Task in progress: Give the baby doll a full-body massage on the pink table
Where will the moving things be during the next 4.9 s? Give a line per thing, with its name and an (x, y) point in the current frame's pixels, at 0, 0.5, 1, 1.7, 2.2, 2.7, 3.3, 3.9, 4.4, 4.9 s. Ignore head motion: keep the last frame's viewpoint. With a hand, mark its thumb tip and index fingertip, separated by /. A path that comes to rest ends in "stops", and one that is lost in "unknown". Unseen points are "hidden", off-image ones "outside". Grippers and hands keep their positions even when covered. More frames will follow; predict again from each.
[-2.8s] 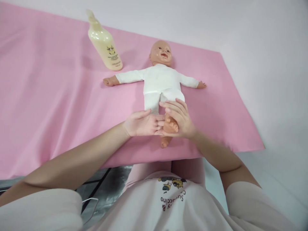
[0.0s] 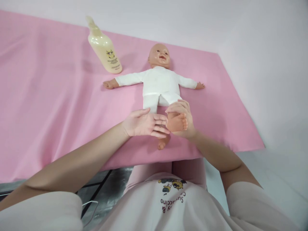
left hand: (149, 107)/(168, 120) (149, 108)/(169, 121) (151, 114)/(171, 128) (153, 120)/(173, 136) (153, 122)/(172, 137) (153, 121)/(171, 136) (154, 119)/(171, 133) (155, 125)/(168, 135) (155, 121)/(169, 136) (153, 120)/(167, 131)
right hand: (162, 122)/(164, 116) (159, 130)/(167, 121) (161, 133)/(166, 125) (171, 131)/(167, 131) (171, 124)/(165, 131) (167, 117)/(161, 119) (171, 127)/(159, 117) (165, 130)/(157, 118) (168, 121)/(157, 117) (166, 129)/(152, 116)

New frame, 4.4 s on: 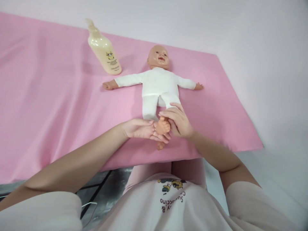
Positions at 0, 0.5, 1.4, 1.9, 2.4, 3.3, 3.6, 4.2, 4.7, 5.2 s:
left hand: (154, 122)/(168, 136) (152, 120)/(166, 132) (150, 120)/(154, 134) (151, 119)/(161, 129) (153, 119)/(162, 132) (149, 117)/(163, 130) (149, 118)/(164, 132) (149, 118)/(165, 132) (149, 119)/(166, 132) (150, 111)/(161, 123)
right hand: (167, 121)/(156, 117) (165, 129)/(151, 116) (158, 130)/(162, 122) (164, 138)/(162, 130) (169, 144)/(163, 136) (159, 138)/(161, 129) (161, 136)/(164, 132) (171, 137)/(161, 132) (160, 138)/(157, 127) (158, 133)/(161, 112)

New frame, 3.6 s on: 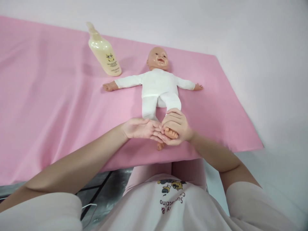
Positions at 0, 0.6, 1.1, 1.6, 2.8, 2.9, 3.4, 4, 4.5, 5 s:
left hand: (149, 119)/(163, 132) (148, 119)/(164, 132) (148, 120)/(165, 133) (149, 112)/(160, 124) (149, 110)/(162, 117) (149, 109)/(162, 116) (148, 108)/(163, 116) (149, 111)/(166, 121) stops
right hand: (161, 136)/(164, 133) (170, 138)/(161, 132) (159, 138)/(157, 128) (158, 133)/(161, 113) (163, 131)/(164, 106) (163, 130)/(165, 106) (159, 129)/(164, 105) (160, 128)/(167, 119) (165, 134)/(166, 127) (170, 136)/(167, 132)

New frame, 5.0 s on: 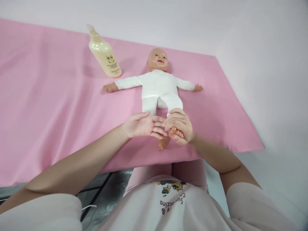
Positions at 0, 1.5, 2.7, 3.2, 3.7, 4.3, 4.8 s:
right hand: (170, 137)/(166, 133) (161, 138)/(161, 122) (155, 141)/(151, 135) (158, 141)/(151, 132) (155, 137)/(147, 133) (162, 132)/(155, 129) (160, 135)/(162, 137)

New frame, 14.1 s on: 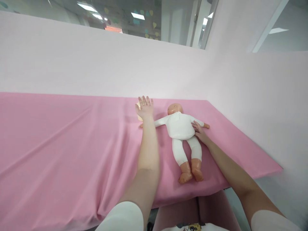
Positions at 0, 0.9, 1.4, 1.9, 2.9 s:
left hand: (135, 104)/(138, 95) (137, 105)/(138, 96) (136, 103)/(140, 97) (135, 104)/(139, 98) (154, 94)/(159, 92)
right hand: (194, 134)/(193, 121) (197, 128)/(196, 126) (195, 124)/(193, 122) (182, 123)/(177, 122) (181, 123)/(176, 123)

